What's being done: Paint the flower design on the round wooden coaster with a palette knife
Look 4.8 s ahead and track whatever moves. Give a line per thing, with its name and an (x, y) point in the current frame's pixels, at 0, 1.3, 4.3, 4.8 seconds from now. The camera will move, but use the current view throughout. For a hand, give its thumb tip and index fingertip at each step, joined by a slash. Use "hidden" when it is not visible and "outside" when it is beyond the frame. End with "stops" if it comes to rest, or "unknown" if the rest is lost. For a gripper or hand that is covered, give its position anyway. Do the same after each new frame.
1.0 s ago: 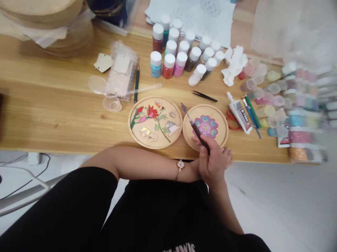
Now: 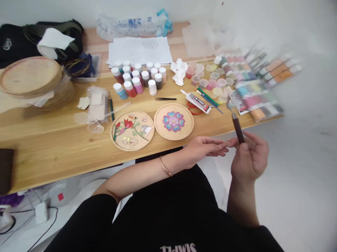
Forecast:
palette knife with dark wooden handle: (235, 122) (233, 135) (211, 110) (204, 112)
left hand: (229, 146)/(228, 145) (229, 155)/(229, 156) (190, 185)/(194, 186) (190, 167)/(190, 168)
right hand: (242, 143)/(244, 133) (239, 154)/(238, 144) (215, 127)/(216, 121) (213, 125)/(210, 117)

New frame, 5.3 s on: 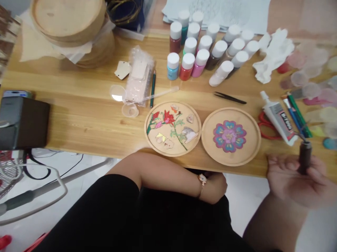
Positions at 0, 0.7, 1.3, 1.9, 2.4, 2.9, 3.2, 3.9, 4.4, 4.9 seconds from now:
palette knife with dark wooden handle: (305, 147) (303, 147) (295, 145) (295, 145) (296, 144) stops
right hand: (300, 167)/(306, 167) (310, 165)/(306, 161) (309, 166)/(305, 160) (312, 168)/(309, 159) (320, 171)/(311, 160) stops

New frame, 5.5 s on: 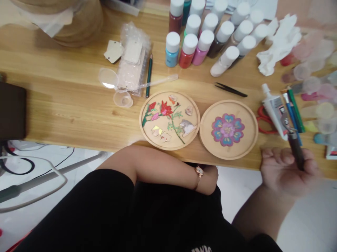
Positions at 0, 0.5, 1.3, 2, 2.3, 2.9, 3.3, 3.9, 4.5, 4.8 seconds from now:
palette knife with dark wooden handle: (293, 139) (294, 139) (294, 139) (294, 138) (291, 142) (299, 146) (293, 153) stops
left hand: (198, 183)/(200, 183) (198, 182)/(199, 183) (197, 182)/(198, 182) (239, 189)/(241, 183) (228, 181)/(246, 185) (232, 180)/(251, 179) (234, 180)/(250, 177) (227, 179)/(248, 178) (233, 181)/(250, 175) (238, 182)/(249, 173)
right hand: (312, 163)/(303, 154) (312, 164)/(302, 154) (312, 163)/(304, 154) (312, 164)/(304, 156) (313, 165)/(305, 156) (334, 170)/(320, 159) (331, 171)/(316, 163) (330, 171)/(315, 162) (330, 173)/(325, 164) (332, 173)/(326, 163)

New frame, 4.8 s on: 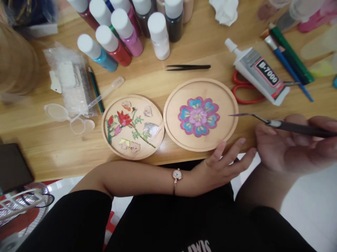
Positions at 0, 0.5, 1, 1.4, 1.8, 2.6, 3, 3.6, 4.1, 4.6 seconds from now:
palette knife with dark wooden handle: (282, 125) (283, 126) (283, 126) (285, 127) (294, 115) (282, 103) (275, 101) (279, 104) (272, 100) (274, 100)
left hand: (235, 168)/(247, 155) (234, 167)/(246, 155) (234, 168)/(248, 156) (231, 168)/(248, 157) (229, 163)/(242, 156) (122, 174)/(109, 165) (143, 156)/(108, 143) (146, 147)/(111, 134) (145, 151)/(117, 138) (110, 145)/(110, 136)
right hand: outside/(335, 128) outside/(333, 127) outside/(332, 127) outside/(330, 128) outside/(327, 117) (318, 99)/(304, 109) (313, 99)/(302, 108) (312, 102)/(307, 111) (307, 99)/(302, 108) (311, 101)/(306, 109)

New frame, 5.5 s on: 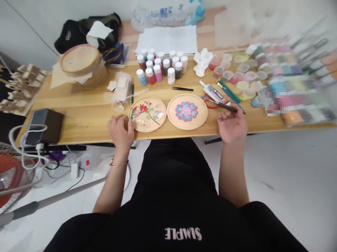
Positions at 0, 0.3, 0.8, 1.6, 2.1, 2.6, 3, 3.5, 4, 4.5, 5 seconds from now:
palette knife with dark wooden handle: (222, 105) (221, 106) (219, 106) (212, 89) (208, 75) (206, 79) (204, 82) (203, 83) stops
right hand: (239, 105)/(233, 107) (237, 106)/(232, 106) (236, 105)/(231, 107) (229, 80)/(222, 81) (212, 57)/(211, 61) (206, 58)/(211, 68) (204, 61)/(208, 69) stops

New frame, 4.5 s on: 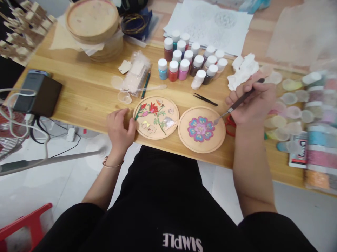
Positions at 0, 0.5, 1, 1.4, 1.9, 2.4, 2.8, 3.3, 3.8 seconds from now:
palette knife with dark wooden handle: (234, 106) (234, 106) (233, 106) (233, 106) (233, 105) (230, 105) (229, 104) (227, 103) (225, 104)
left hand: (132, 119)/(130, 111) (133, 118)/(134, 117) stops
right hand: (252, 81)/(252, 93) (251, 80)/(251, 92) (253, 78)/(249, 92) (250, 83)/(249, 91) (250, 76)/(253, 91) (248, 80)/(248, 91) (250, 81)/(246, 91) (248, 73)/(245, 91) (245, 79)/(244, 91)

